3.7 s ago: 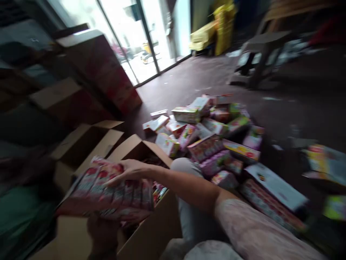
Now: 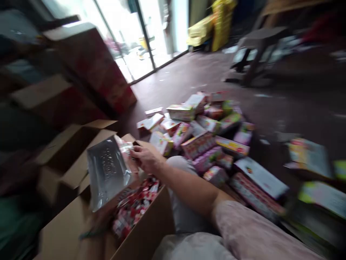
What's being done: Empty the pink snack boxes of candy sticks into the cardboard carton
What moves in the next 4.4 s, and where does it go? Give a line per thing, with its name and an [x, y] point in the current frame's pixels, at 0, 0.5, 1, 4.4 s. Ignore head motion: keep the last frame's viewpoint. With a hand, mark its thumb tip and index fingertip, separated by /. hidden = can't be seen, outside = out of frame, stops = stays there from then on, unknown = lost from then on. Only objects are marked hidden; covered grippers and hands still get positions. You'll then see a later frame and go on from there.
orange-pink snack box with red fruit print: [112, 170] [303, 144] hidden hidden
purple-pink passion fruit snack box: [261, 178] [261, 178] [261, 178] [108, 184]
right hand: [128, 151]/[130, 151] [301, 136]/[297, 136] unknown

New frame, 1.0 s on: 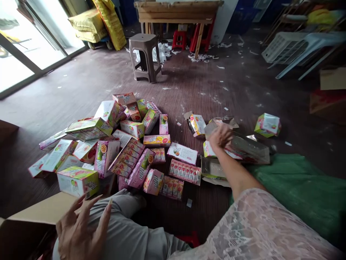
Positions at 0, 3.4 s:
purple-pink passion fruit snack box: [183, 153] outside
left hand: [106, 206]/[99, 198] outside

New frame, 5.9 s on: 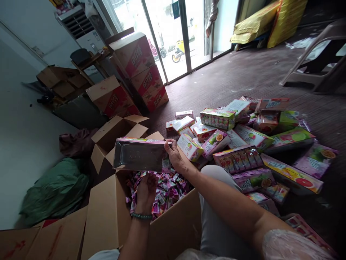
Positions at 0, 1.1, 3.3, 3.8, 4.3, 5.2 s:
purple-pink passion fruit snack box: [141, 155] [132, 173] outside outside hidden hidden
orange-pink snack box with red fruit print: [307, 233] hidden [304, 242] [331, 206] [137, 178] [144, 189]
left hand: [149, 172]/[150, 173] [137, 176]/[137, 172] [183, 206]/[181, 203] [180, 180]/[175, 172] [117, 179]/[127, 169] [126, 183]/[135, 173]
right hand: [165, 142]/[167, 142] [152, 156]/[151, 150] outside/[333, 253] outside/[319, 208] [142, 171]/[142, 155] [143, 165]/[149, 170]

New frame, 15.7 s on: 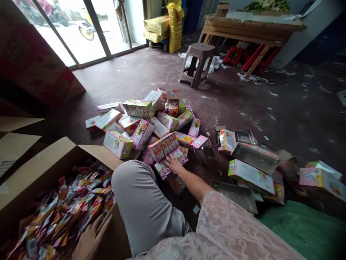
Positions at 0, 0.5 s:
right hand: [171, 170]/[162, 162] [170, 174]/[166, 156]

